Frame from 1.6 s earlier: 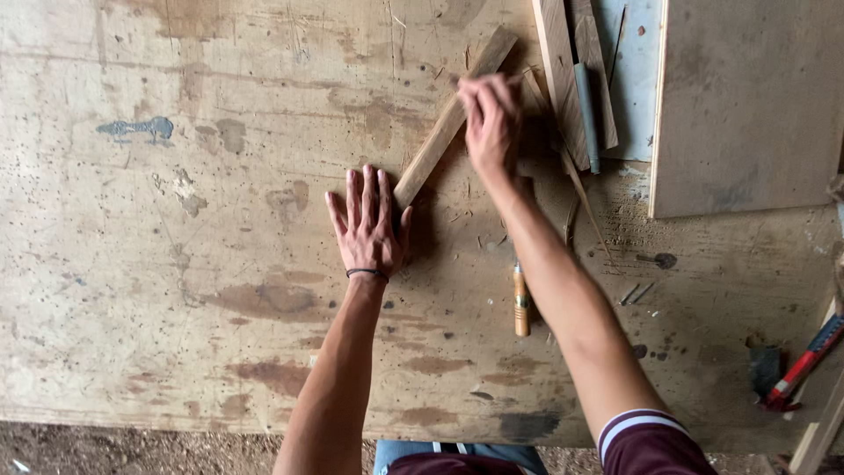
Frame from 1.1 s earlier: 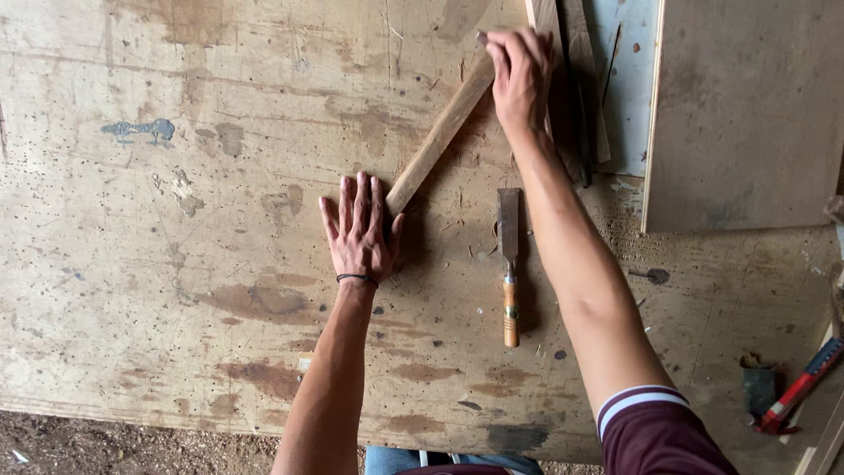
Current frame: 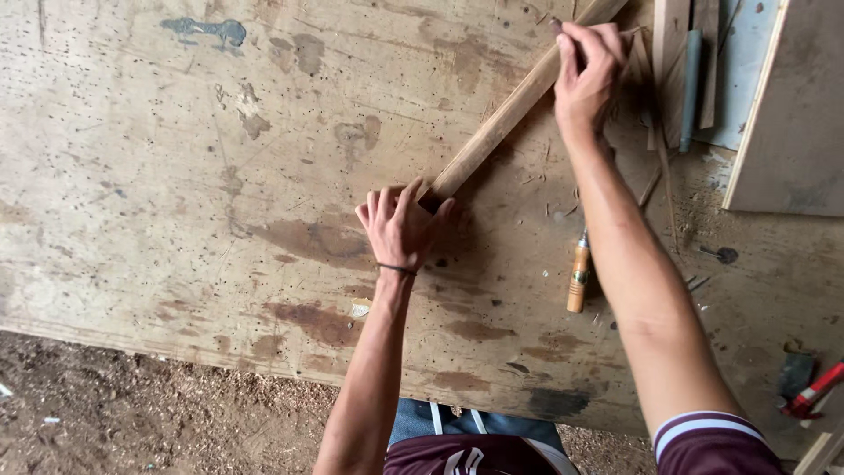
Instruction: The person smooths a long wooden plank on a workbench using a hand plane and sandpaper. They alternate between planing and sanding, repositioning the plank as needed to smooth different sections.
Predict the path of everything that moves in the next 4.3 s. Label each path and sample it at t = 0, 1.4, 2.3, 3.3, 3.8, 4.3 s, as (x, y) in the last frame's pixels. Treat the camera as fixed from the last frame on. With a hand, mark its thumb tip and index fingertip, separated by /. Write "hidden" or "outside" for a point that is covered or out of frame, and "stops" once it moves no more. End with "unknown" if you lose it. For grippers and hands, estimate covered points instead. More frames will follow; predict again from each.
small piece of sandpaper: (557, 25) (482, 124) (466, 155) (444, 187) (437, 191) (455, 162)
left hand: (449, 202)/(418, 179) (447, 213)/(421, 199) stops
right hand: (568, 35)/(570, 31) (488, 131)/(491, 125) (465, 158)/(465, 166) (451, 191)/(449, 190) (444, 193)/(441, 190) (462, 165)/(463, 159)

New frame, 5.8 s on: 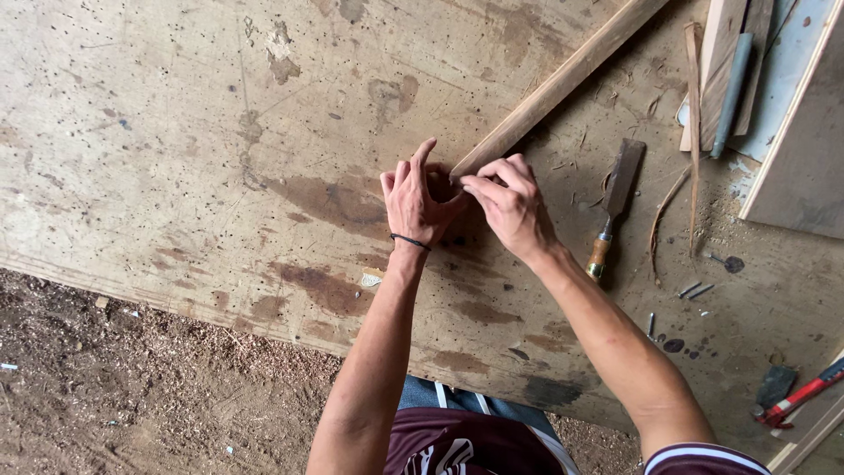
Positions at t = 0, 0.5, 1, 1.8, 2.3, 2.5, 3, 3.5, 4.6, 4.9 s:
long wooden plank: (554, 87) (554, 90) (554, 86) (554, 87) (556, 90) (554, 92) (552, 93) (561, 87) (571, 76) (571, 78)
small piece of sandpaper: (458, 181) (448, 181) (458, 181) (478, 151) (488, 147) (475, 173) (459, 181) (476, 144) (484, 140) (574, 50)
left hand: (465, 192)/(430, 137) (463, 192)/(432, 138) (465, 190)/(434, 136) (473, 189)/(435, 139) (473, 190)/(436, 141) (475, 189)/(436, 142) (468, 190)/(439, 143) (478, 188)/(452, 151) (468, 188)/(451, 163) (472, 187)/(451, 165)
right hand: (467, 190)/(465, 180) (462, 186)/(456, 179) (467, 185)/(464, 179) (488, 149)/(488, 154) (498, 152)/(501, 148) (484, 171)/(478, 174) (471, 192)/(470, 183) (483, 150)/(484, 146) (493, 148)/(492, 140) (574, 59)/(577, 54)

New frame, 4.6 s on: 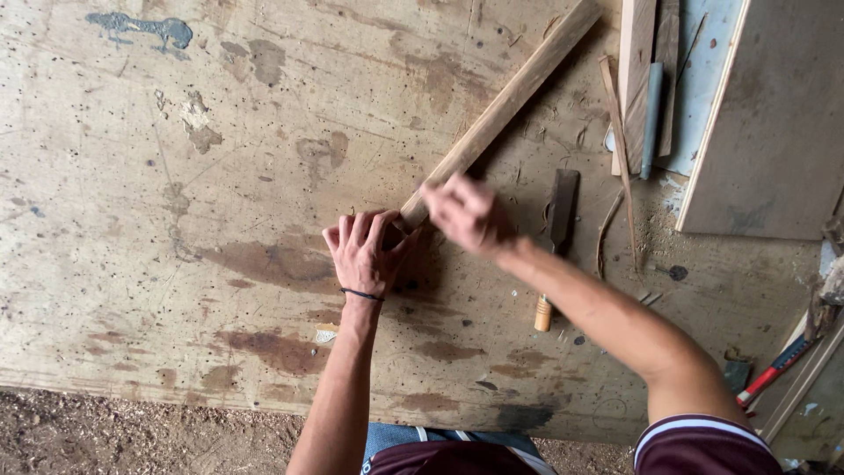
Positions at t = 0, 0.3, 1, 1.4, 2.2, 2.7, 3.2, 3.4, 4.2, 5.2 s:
small piece of sandpaper: (422, 186) (493, 95) (395, 221) (404, 219) (417, 205) (414, 207) (400, 223) (453, 152) (406, 211) (415, 211)
left hand: (414, 234)/(393, 213) (417, 233)/(393, 215) (410, 232)/(371, 194) (413, 233)/(375, 195) (422, 242)/(384, 203) (421, 236)/(391, 211) (417, 237)/(383, 199) (423, 236)/(384, 203) (420, 239)/(388, 215) (421, 236)/(387, 215)
right hand: (432, 193)/(429, 186) (494, 103)/(496, 98) (411, 227)/(408, 217) (411, 231)/(409, 221) (422, 218)/(420, 210) (425, 217)/(418, 204) (411, 226)/(411, 218) (450, 157)/(455, 159) (410, 215)/(411, 207) (418, 219)/(424, 218)

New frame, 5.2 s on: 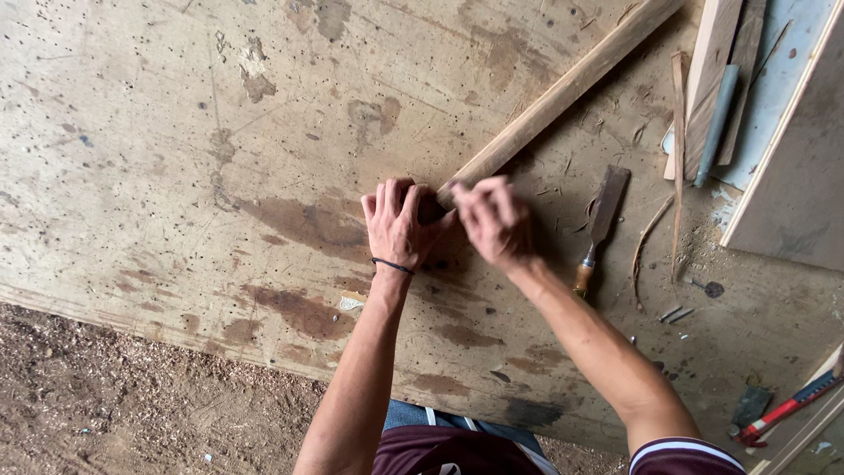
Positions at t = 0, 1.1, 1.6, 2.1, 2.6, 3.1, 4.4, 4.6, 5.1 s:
small piece of sandpaper: (454, 187) (476, 147) (575, 60) (482, 146) (527, 104) (502, 116) (488, 147) (518, 95) (482, 127)
right hand: (455, 196)/(463, 195) (474, 152)/(469, 149) (574, 62)/(574, 70) (482, 154)/(479, 156) (526, 112)/(524, 108) (505, 119)/(502, 123) (487, 152)/(492, 148) (525, 103)/(527, 92) (488, 135)/(490, 123)

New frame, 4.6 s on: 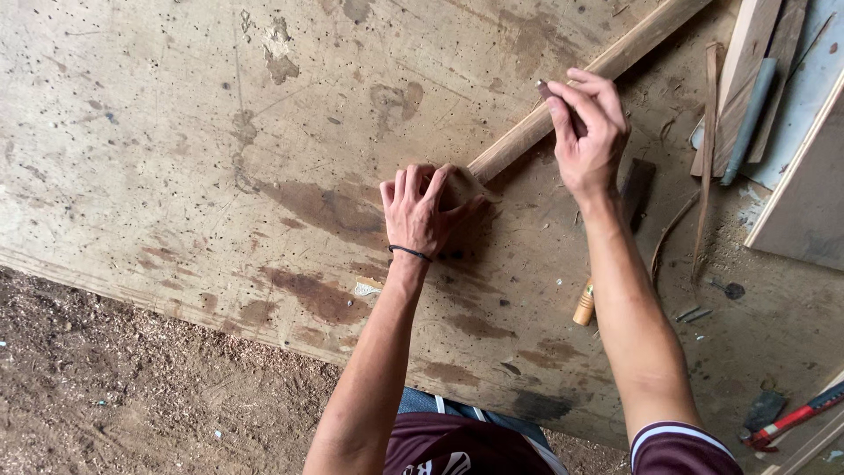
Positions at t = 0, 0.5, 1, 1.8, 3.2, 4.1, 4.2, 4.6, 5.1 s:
long wooden plank: (580, 90) (576, 100) (575, 96) (568, 101) (571, 103) (564, 96) (569, 94) (556, 103) (571, 89)
small piece of sandpaper: (545, 90) (505, 121) (456, 181) (443, 187) (510, 128) (495, 125) (531, 102) (580, 67) outside
left hand: (479, 201)/(448, 164) (478, 203)/(447, 178) (465, 201)/(446, 170) (461, 194)/(431, 148) (467, 200)/(447, 174) (503, 158)/(489, 129) (509, 156)/(490, 130) (541, 142)/(511, 93) (553, 120)/(544, 64)
right hand: (551, 98)/(554, 87) (511, 129)/(513, 117) (471, 187)/(472, 183) (456, 195)/(451, 185) (524, 132)/(530, 139) (506, 132)/(509, 127) (537, 110)/(540, 113) (581, 76)/(585, 72) outside

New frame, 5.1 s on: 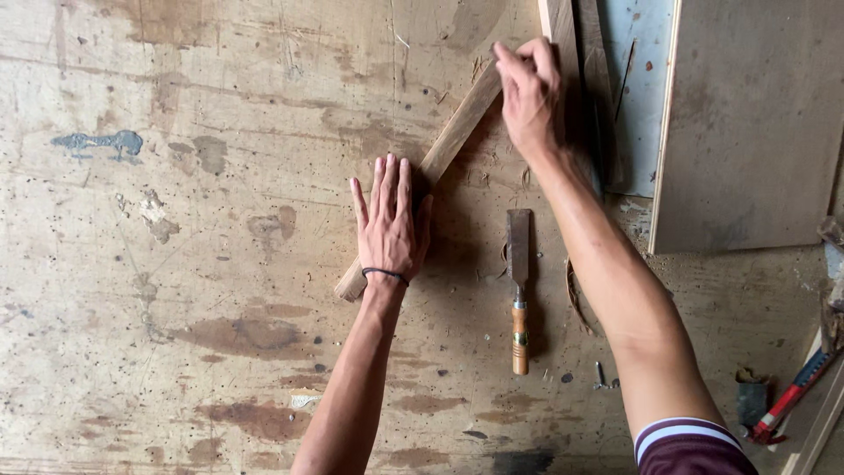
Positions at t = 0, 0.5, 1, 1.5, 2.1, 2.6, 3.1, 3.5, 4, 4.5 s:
small piece of sandpaper: (496, 49) (484, 41) (477, 44) (473, 81) (486, 54) (472, 74) (444, 114) (451, 93) (484, 47) (489, 30)
left hand: (427, 198)/(398, 159) (426, 195)/(406, 169) stops
right hand: (490, 64)/(483, 54) (485, 46)/(481, 38) (478, 53)/(477, 54) (476, 99)/(468, 89) (488, 65)/(486, 60) (478, 86)/(471, 79) (454, 118)/(450, 111) (458, 105)/(453, 97) (486, 59)/(484, 55) (492, 43)/(492, 34)

